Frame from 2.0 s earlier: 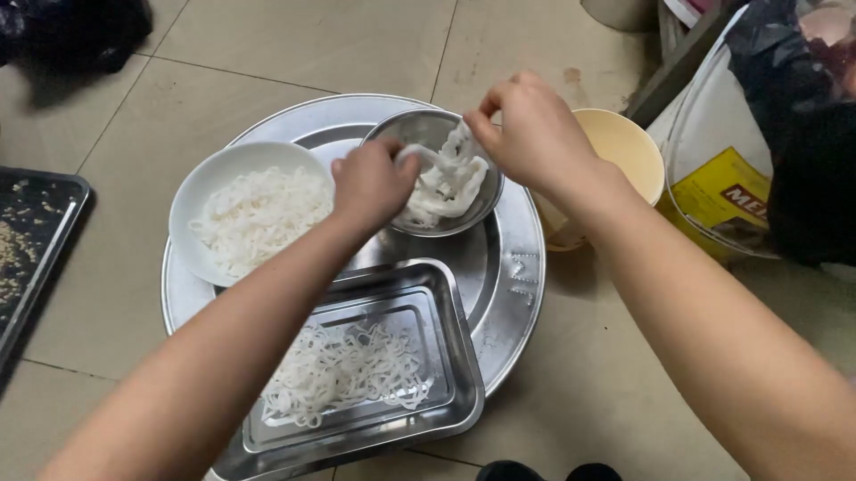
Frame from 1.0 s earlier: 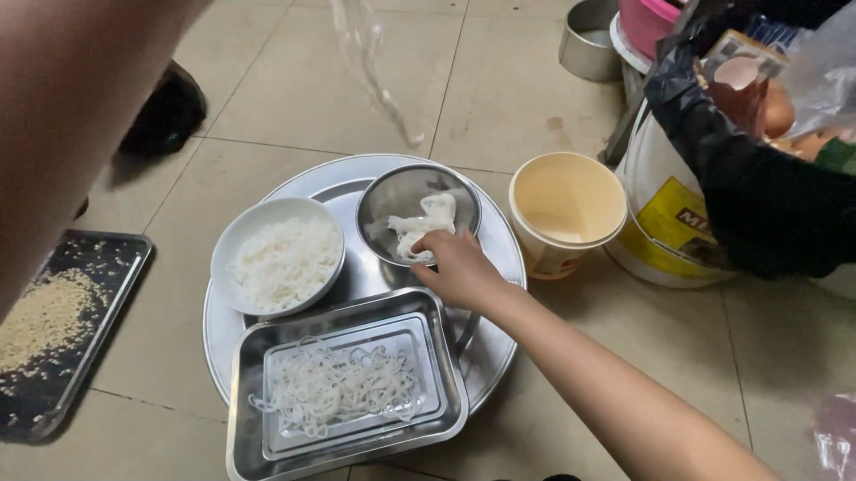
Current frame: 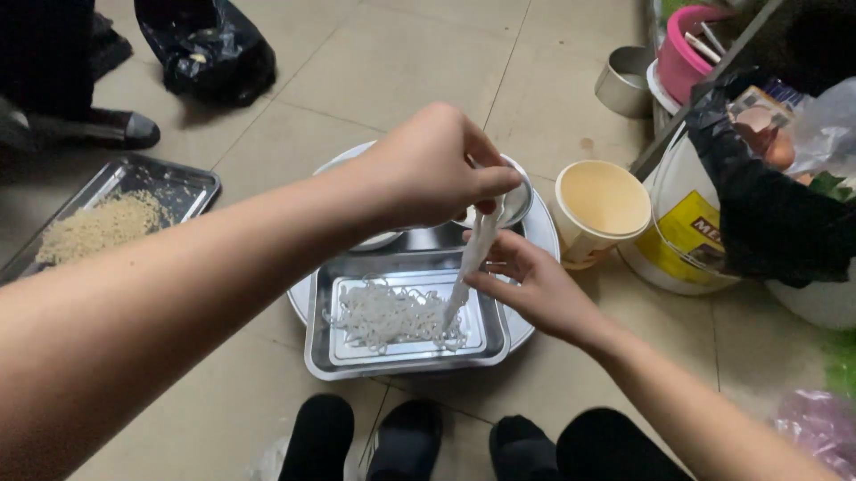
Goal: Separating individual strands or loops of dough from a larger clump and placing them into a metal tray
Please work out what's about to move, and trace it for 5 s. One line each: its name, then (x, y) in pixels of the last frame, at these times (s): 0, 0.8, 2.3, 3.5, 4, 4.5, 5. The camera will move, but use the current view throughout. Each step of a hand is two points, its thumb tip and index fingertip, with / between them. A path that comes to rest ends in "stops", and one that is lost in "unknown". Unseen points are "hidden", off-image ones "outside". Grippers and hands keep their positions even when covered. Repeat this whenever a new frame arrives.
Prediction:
bundle of white noodle strands: (476, 251) (458, 261) (519, 275) (515, 281) (508, 278) (472, 276) (472, 279)
left hand: (507, 184)/(498, 187) (405, 230)/(409, 239) (241, 210)/(254, 207) (312, 280)/(298, 278) (314, 250)/(304, 235) (437, 283)/(438, 290) (447, 296)/(453, 292)
right hand: (472, 282)/(464, 241) (471, 254)/(448, 262) (527, 290)/(507, 290) (505, 296)/(484, 286) (494, 291)/(474, 277) (484, 301)/(465, 282) (478, 307)/(460, 283)

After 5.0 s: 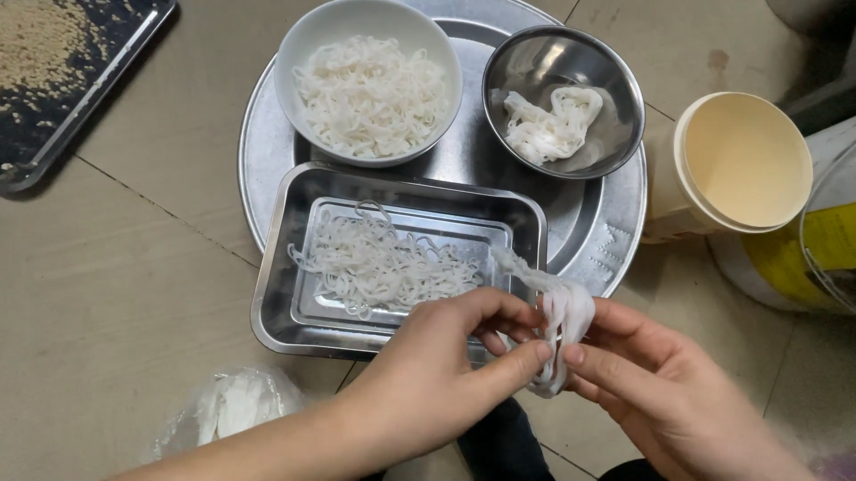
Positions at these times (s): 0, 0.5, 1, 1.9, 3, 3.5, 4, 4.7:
bundle of white noodle strands: (566, 318) (565, 324) (605, 322) (650, 318) (642, 312) (631, 317) (589, 330) (624, 312)
left hand: (531, 359)/(533, 337) (525, 347)/(518, 353) (323, 219)/(343, 238) (10, 123)/(30, 126) (254, 199)/(268, 207) (364, 278)/(378, 235) (532, 351)/(531, 353) (368, 273)/(401, 289)
right hand: (561, 357)/(533, 296) (568, 355)/(536, 319) (610, 346)/(579, 330) (652, 336)/(625, 315) (648, 336)/(614, 295) (623, 337)/(587, 302) (593, 339)/(559, 312) (622, 328)/(589, 332)

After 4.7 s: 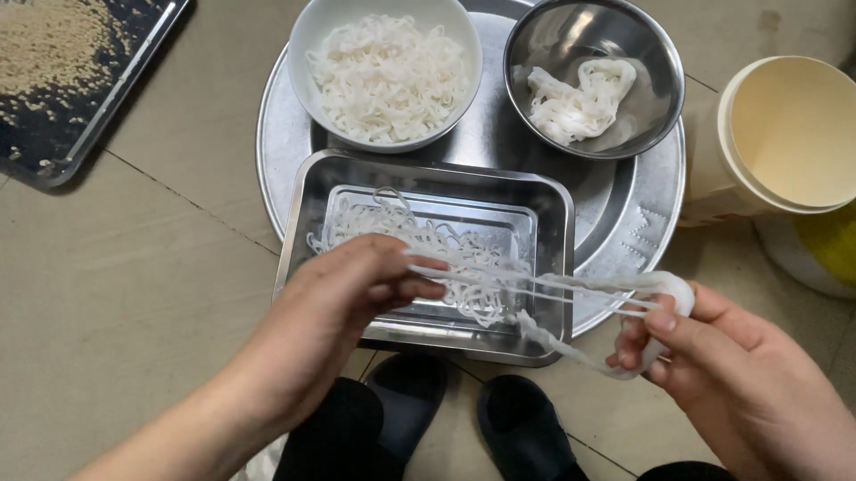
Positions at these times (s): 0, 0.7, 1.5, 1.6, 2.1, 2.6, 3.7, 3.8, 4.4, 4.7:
bundle of white noodle strands: (667, 297) (712, 281) (637, 270) (614, 277) (579, 273) (565, 278) (696, 269) (694, 268) (620, 266) (623, 275)
left hand: (389, 258)/(424, 274) (35, 152)/(61, 153) (155, 171)/(200, 135) (258, 203)/(286, 171) (459, 317)/(476, 281) (495, 345)/(513, 304) (89, 186)/(80, 155) (90, 189)/(78, 160) (319, 277)/(374, 204) (341, 250)/(398, 165)
right hand: (665, 314)/(628, 318) (714, 294)/(687, 283) (622, 322)/(606, 280) (597, 329)/(579, 290) (550, 335)/(539, 277) (527, 343)/(524, 287) (666, 302)/(664, 265) (666, 305)/(662, 264) (612, 318)/(583, 263) (636, 327)/(598, 249)

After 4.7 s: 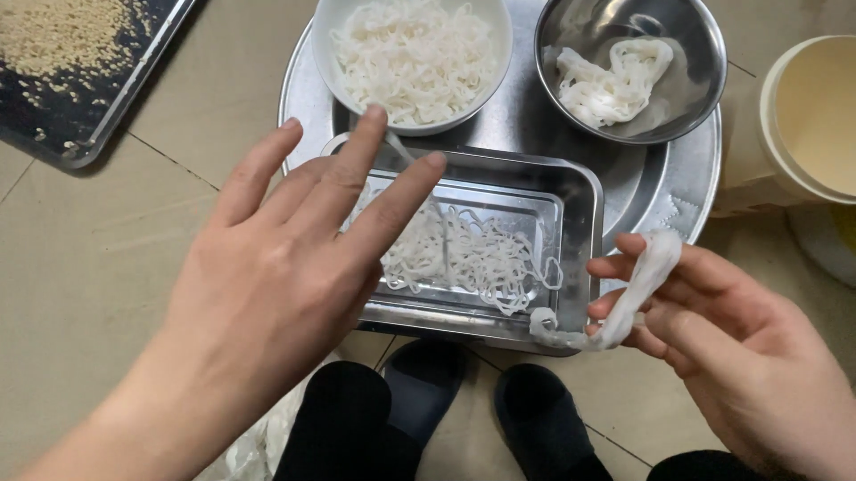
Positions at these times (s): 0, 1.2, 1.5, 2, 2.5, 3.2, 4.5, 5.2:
bundle of white noodle strands: (650, 271) (642, 297) (701, 288) (742, 281) (812, 272) (713, 278) (631, 301) (667, 296)
left hand: (360, 240)/(422, 153) (445, 241)/(475, 265) (293, 190)/(302, 185) (170, 142)/(175, 149) (172, 121)/(205, 135) (496, 302)/(507, 265) (524, 287)/(540, 311) (256, 116)/(266, 125)
right hand: (663, 326)/(623, 244) (668, 307)/(609, 283) (721, 294)/(663, 280) (765, 272)/(711, 256) (851, 258)/(800, 215) (743, 287)/(680, 240) (653, 323)/(596, 302) (682, 315)/(628, 296)

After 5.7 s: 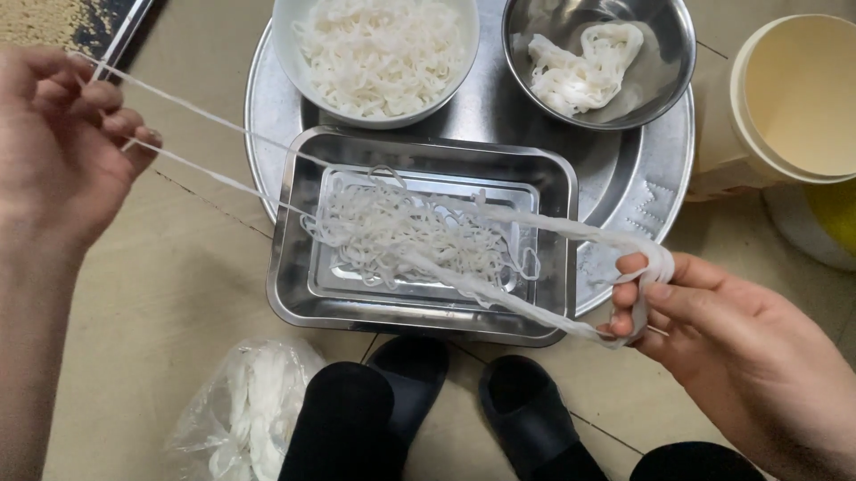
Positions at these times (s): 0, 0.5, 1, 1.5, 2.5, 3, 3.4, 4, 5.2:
bundle of white noodle strands: (651, 271) (644, 273) (581, 297) (575, 304) (737, 259) (734, 266) (675, 267) (580, 292) (704, 263)
left hand: (46, 63)/(74, 77) (103, 75)/(137, 94) (513, 315)/(507, 259) (463, 254)/(460, 216) (190, 170)/(189, 165) (300, 193)/(317, 153) (373, 269)/(399, 176) (559, 314)/(557, 318) (214, 167)/(200, 177)
right hand: (662, 288)/(616, 272) (662, 304)/(608, 258) (614, 339)/(553, 269) (608, 337)/(550, 291) (749, 266)/(721, 222) (743, 292)/(702, 240) (671, 286)/(620, 235) (597, 324)/(555, 282) (722, 265)/(692, 259)

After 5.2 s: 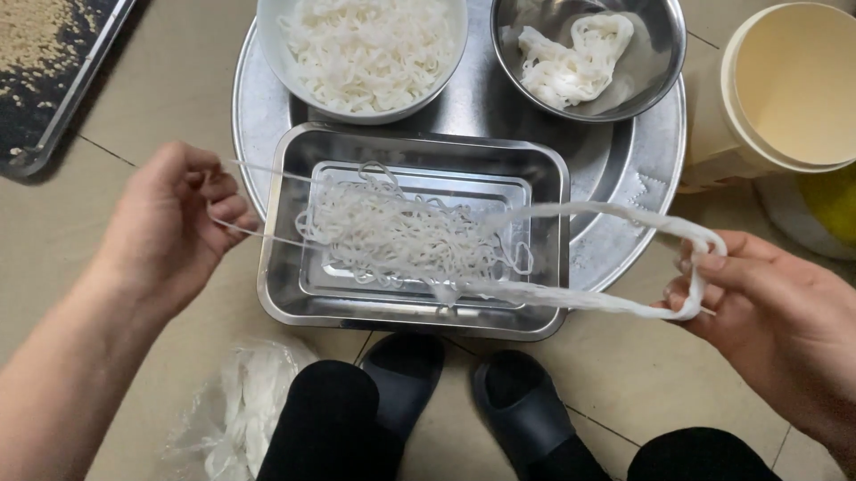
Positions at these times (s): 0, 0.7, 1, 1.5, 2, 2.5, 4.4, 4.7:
bundle of white noodle strands: (700, 254) (834, 230) (826, 199) (758, 234) (536, 280) (422, 325) hidden outside
left hand: (208, 164)/(193, 175) (128, 123)/(144, 131) (284, 166)/(304, 183) (407, 211)/(388, 170) (481, 326)/(523, 289) (407, 374)/(437, 301) unknown
right hand: (717, 256)/(688, 250) outside/(845, 184) (818, 265)/(812, 196) (801, 261)/(762, 201) (601, 297)/(530, 235) (479, 382)/(433, 259) (606, 228)/(609, 218) (570, 224)/(549, 207)

